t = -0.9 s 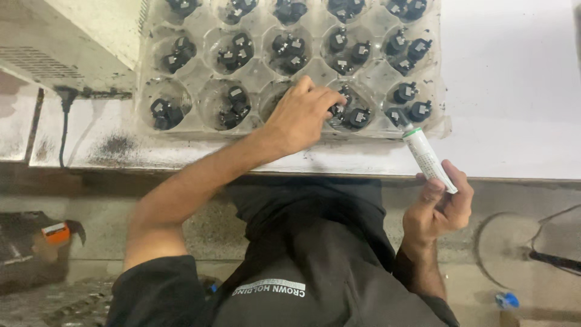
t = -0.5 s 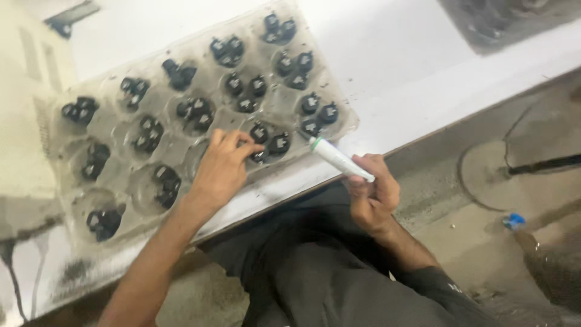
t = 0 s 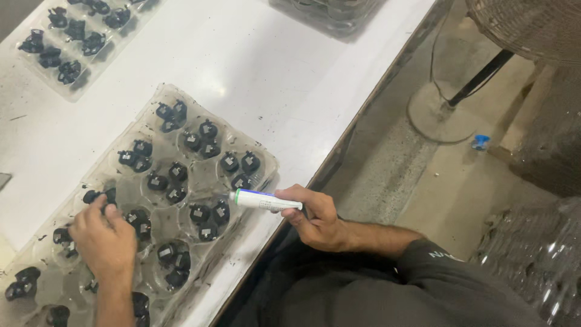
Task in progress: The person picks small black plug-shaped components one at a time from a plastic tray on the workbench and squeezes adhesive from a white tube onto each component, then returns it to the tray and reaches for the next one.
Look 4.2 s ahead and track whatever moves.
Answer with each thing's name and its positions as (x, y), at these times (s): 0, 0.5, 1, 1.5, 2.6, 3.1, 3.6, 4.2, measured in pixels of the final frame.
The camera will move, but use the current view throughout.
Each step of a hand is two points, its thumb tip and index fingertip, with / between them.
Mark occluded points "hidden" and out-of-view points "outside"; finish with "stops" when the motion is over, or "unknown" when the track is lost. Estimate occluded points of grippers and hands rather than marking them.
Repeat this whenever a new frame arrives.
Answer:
white adhesive tube with green collar: (263, 201) (262, 190) (267, 182) (263, 220) (263, 241) (261, 244) stops
black plug-shaped component: (109, 195) (105, 192) (97, 199) (275, 258) hidden hidden hidden hidden
left hand: (112, 210)/(106, 201) (111, 197)/(97, 191) (103, 207)/(87, 197) (275, 272)/(267, 254) (295, 276)/(287, 252) stops
right hand: (287, 212)/(280, 194) (283, 200)/(273, 179) (288, 193)/(279, 174) (281, 230)/(276, 209) (284, 246)/(273, 230) (283, 249)/(272, 232) stops

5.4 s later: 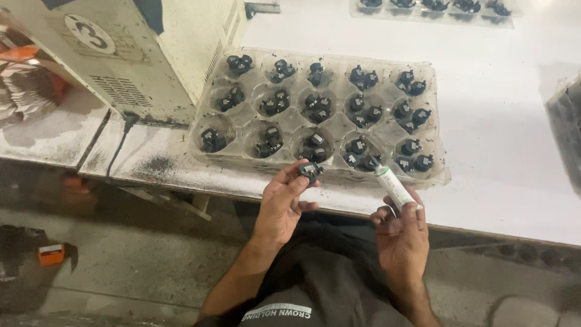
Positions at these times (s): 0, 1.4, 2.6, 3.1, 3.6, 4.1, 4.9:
white adhesive tube with green collar: (395, 187) (374, 192) (385, 185) (390, 175) (386, 180) (359, 197) (355, 192)
black plug-shaped component: (310, 172) (319, 148) (311, 151) (310, 149) (315, 152) (322, 157) (319, 158)
left hand: (301, 182)/(305, 163) (314, 159)/(315, 139) (305, 157)/(310, 144) (303, 154)/(309, 147) (307, 160)/(311, 147) (317, 169)/(317, 149) (316, 171)/(315, 151)
right hand: (414, 205)/(406, 188) (390, 215)/(393, 195) (405, 204)/(402, 186) (408, 189)/(395, 177) (397, 195)/(397, 178) (368, 210)/(376, 197) (363, 203)/(371, 193)

